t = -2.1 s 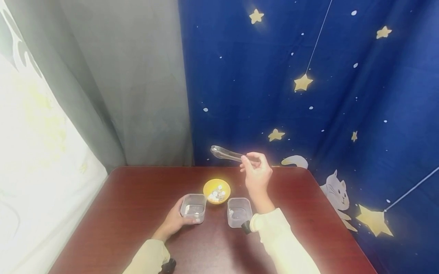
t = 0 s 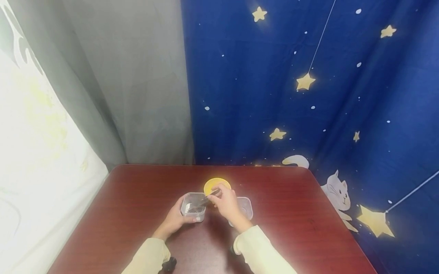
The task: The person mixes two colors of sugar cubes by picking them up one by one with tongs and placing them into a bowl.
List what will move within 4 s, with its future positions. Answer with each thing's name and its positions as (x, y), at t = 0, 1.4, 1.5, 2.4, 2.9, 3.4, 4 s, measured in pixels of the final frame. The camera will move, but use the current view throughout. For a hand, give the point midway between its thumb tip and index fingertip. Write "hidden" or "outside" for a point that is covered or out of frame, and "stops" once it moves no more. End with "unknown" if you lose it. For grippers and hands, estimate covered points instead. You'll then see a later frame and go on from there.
metal tongs: (205, 199) (206, 193) (206, 192) (217, 175) (224, 167) (231, 158) (229, 163)
white sugar cube: hidden (192, 199) (192, 197) (200, 175) (207, 165) (214, 155) hidden
right hand: (205, 194) (209, 190) (209, 189) (225, 174) (233, 168) (241, 159) (238, 164)

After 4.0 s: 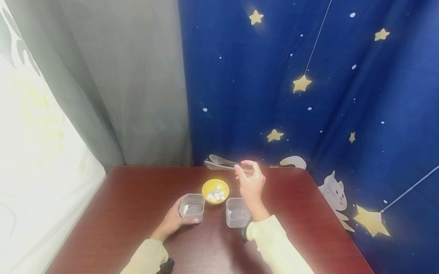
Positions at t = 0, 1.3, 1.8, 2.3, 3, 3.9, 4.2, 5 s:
metal tongs: (226, 164) (203, 201) (202, 202) (202, 201) (202, 200) (206, 196) (206, 191) (212, 175)
white sugar cube: (195, 221) hidden hidden hidden hidden hidden (195, 199) (198, 179)
right hand: (235, 165) (203, 193) (200, 196) (199, 194) (199, 196) (205, 191) (208, 186) (218, 171)

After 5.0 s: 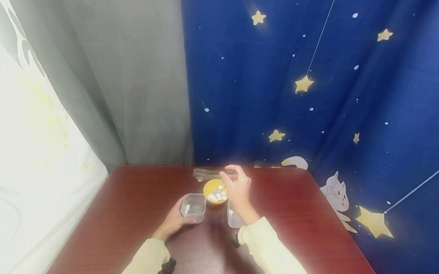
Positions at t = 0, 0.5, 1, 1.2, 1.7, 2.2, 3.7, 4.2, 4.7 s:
metal tongs: (213, 175) (222, 161) (229, 150) (231, 150) (231, 165) (240, 180) (256, 198) (255, 198) (251, 197)
white sugar cube: (200, 179) (207, 165) (214, 169) hidden hidden hidden hidden hidden hidden
right hand: (219, 171) (230, 159) (239, 148) (240, 147) (240, 163) (248, 179) (262, 198) (258, 200) (253, 203)

